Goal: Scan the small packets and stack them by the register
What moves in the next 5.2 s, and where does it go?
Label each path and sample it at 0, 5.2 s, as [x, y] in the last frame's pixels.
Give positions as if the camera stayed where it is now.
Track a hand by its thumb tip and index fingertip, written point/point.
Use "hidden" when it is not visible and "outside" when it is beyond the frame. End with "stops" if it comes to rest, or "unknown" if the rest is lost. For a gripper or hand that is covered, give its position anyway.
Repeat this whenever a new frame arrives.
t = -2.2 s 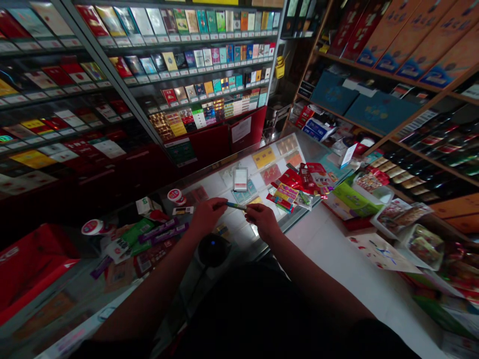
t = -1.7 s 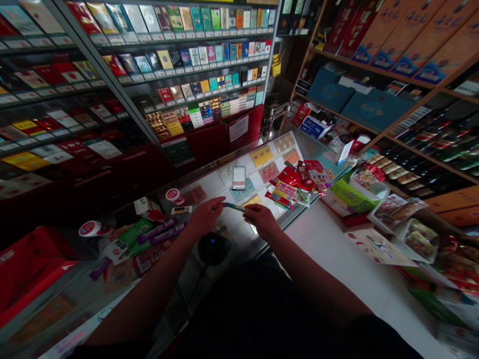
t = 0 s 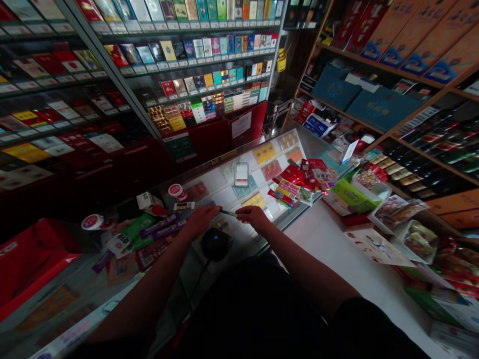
yellow and pink candy pack: [287, 190] [300, 183]
left hand: [220, 207]/[223, 210] [291, 183]/[293, 179]
right hand: [237, 217]/[236, 213] [307, 190]/[299, 187]

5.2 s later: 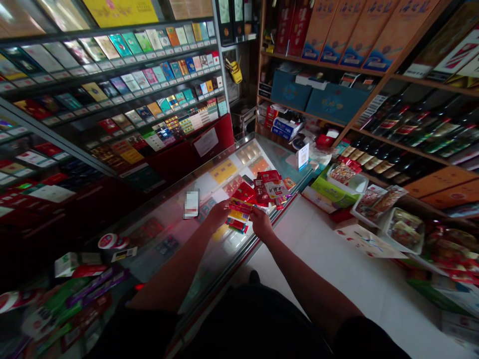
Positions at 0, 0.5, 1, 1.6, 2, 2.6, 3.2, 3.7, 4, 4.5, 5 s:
yellow and pink candy pack: [240, 210] [213, 225] [176, 254] [145, 271] [136, 270] [125, 277] [113, 284] [106, 282] [92, 289] [33, 331] outside
left hand: [231, 212]/[237, 205] [205, 219]/[212, 215] [166, 233]/[181, 232] [127, 244]/[153, 253] [122, 245]/[146, 252] [115, 251]/[139, 254] [112, 261]/[135, 252] [113, 266]/[130, 249] [106, 269]/[121, 255] unknown
right hand: [250, 216]/[243, 213] [230, 227]/[224, 220] [202, 248]/[201, 238] [181, 258]/[183, 248] [174, 261]/[172, 253] [167, 270]/[163, 268] [155, 276]/[151, 273] [146, 272]/[146, 262] [140, 273]/[140, 260] [134, 273]/[143, 259] [147, 269]/[155, 258]

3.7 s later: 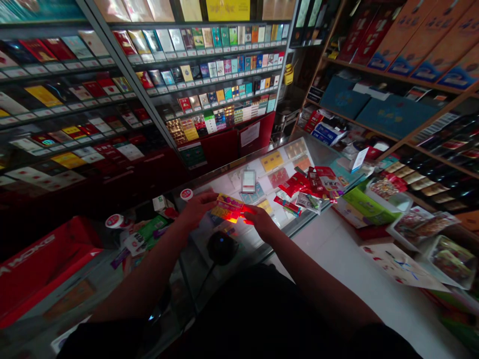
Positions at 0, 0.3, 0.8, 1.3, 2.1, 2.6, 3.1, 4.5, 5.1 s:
yellow and pink candy pack: [228, 208] [223, 209] [181, 228] [137, 248] [142, 253] stops
red stick packet with blue end: [287, 206] [287, 206] [287, 206] [287, 206] [284, 203] [283, 203] [283, 203] [252, 201] [251, 205]
right hand: [242, 215]/[236, 209] [240, 213]/[234, 206] [237, 212]/[235, 205] [241, 213]/[241, 209] [282, 206]/[280, 204] [291, 205]/[290, 204] [289, 201]/[287, 199] [263, 203]/[262, 204] [261, 203]/[259, 207]

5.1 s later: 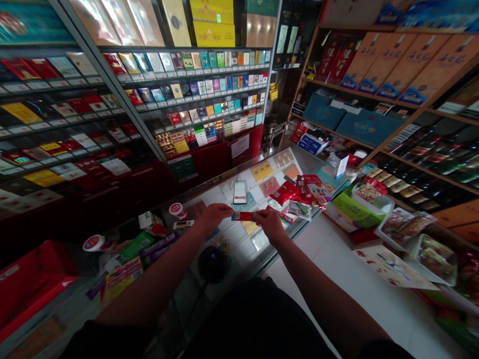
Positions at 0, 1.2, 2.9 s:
red stick packet with blue end: [243, 216] [238, 224] [233, 231]
left hand: [235, 212]/[233, 215] [231, 220]/[229, 223] [225, 227]/[226, 228]
right hand: [253, 215]/[251, 219] [248, 222]/[247, 226] [242, 228]/[241, 230]

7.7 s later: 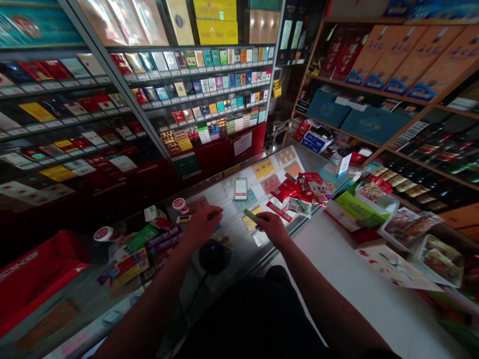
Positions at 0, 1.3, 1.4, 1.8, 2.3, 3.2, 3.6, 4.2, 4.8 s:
green stick packet: [252, 216] [231, 213] [232, 213] [233, 214] [235, 214] [231, 226] [229, 226] [216, 223] [188, 238]
right hand: [255, 220]/[255, 219] [239, 216]/[242, 215] [240, 216]/[243, 215] [241, 214]/[243, 215] [242, 216]/[246, 215] [243, 227]/[243, 224] [241, 227]/[241, 223] [225, 222]/[223, 220] [214, 226]/[212, 225]

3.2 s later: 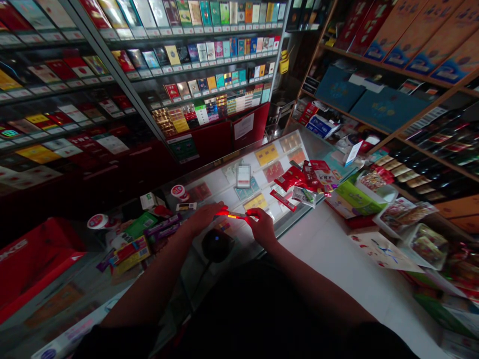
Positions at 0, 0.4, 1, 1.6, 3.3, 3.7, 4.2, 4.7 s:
green stick packet: [235, 216] [233, 216] [220, 213] [191, 228] hidden hidden hidden hidden
right hand: [247, 217]/[247, 214] [245, 217]/[245, 213] [228, 212]/[227, 209] [217, 216]/[215, 215] [291, 209]/[294, 203] [294, 207]/[297, 205] stops

